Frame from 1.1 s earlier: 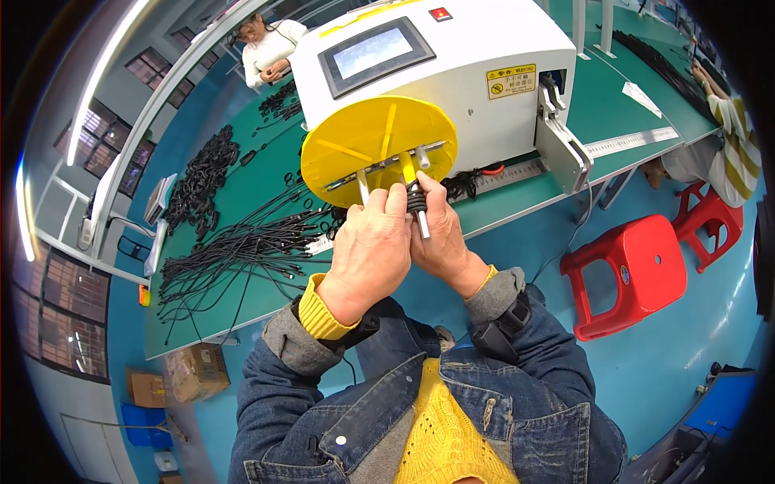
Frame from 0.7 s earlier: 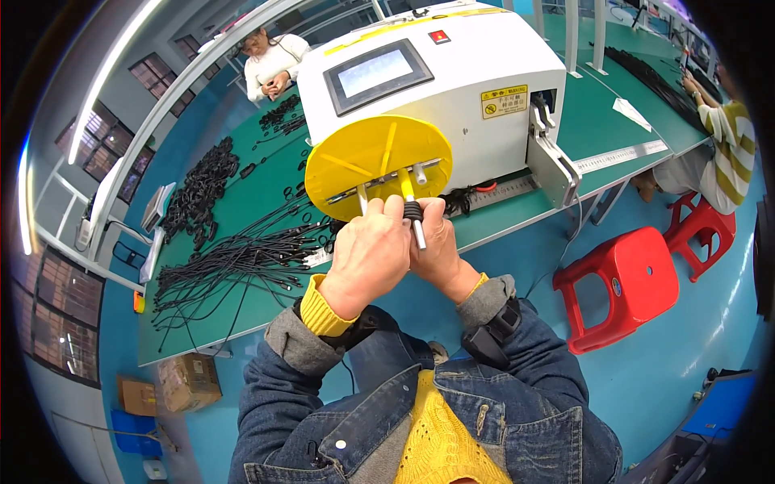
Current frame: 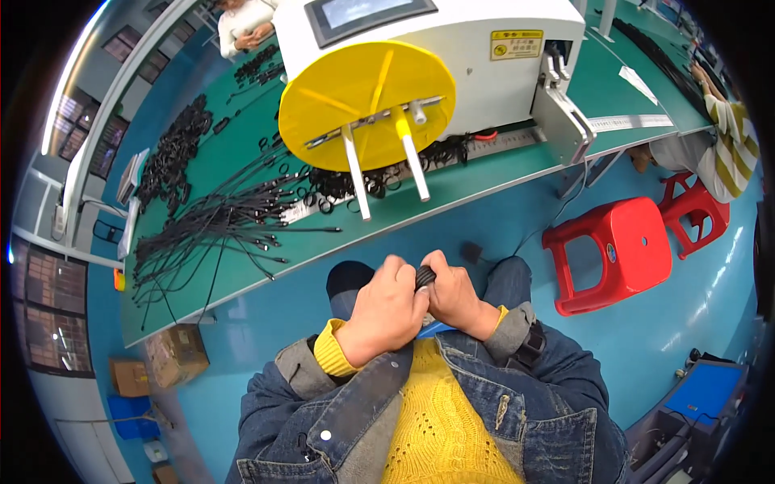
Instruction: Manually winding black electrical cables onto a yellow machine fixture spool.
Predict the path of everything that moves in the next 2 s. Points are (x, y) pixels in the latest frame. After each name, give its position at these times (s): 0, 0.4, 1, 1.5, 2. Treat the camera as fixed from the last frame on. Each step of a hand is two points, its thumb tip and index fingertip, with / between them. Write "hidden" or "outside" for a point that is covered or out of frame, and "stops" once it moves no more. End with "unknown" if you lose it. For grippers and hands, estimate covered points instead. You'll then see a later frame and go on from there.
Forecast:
coiled black cable: (424, 277) (408, 313) (376, 294) (370, 315) (348, 299)
left hand: (417, 277)/(412, 264) (426, 328)/(423, 327) (394, 303)/(394, 307) (390, 342)/(393, 328) (354, 299)/(371, 303)
right hand: (418, 272)/(427, 257) (412, 304)/(415, 294) (379, 296)/(373, 278) (379, 320)/(361, 297) (355, 236)/(358, 225)

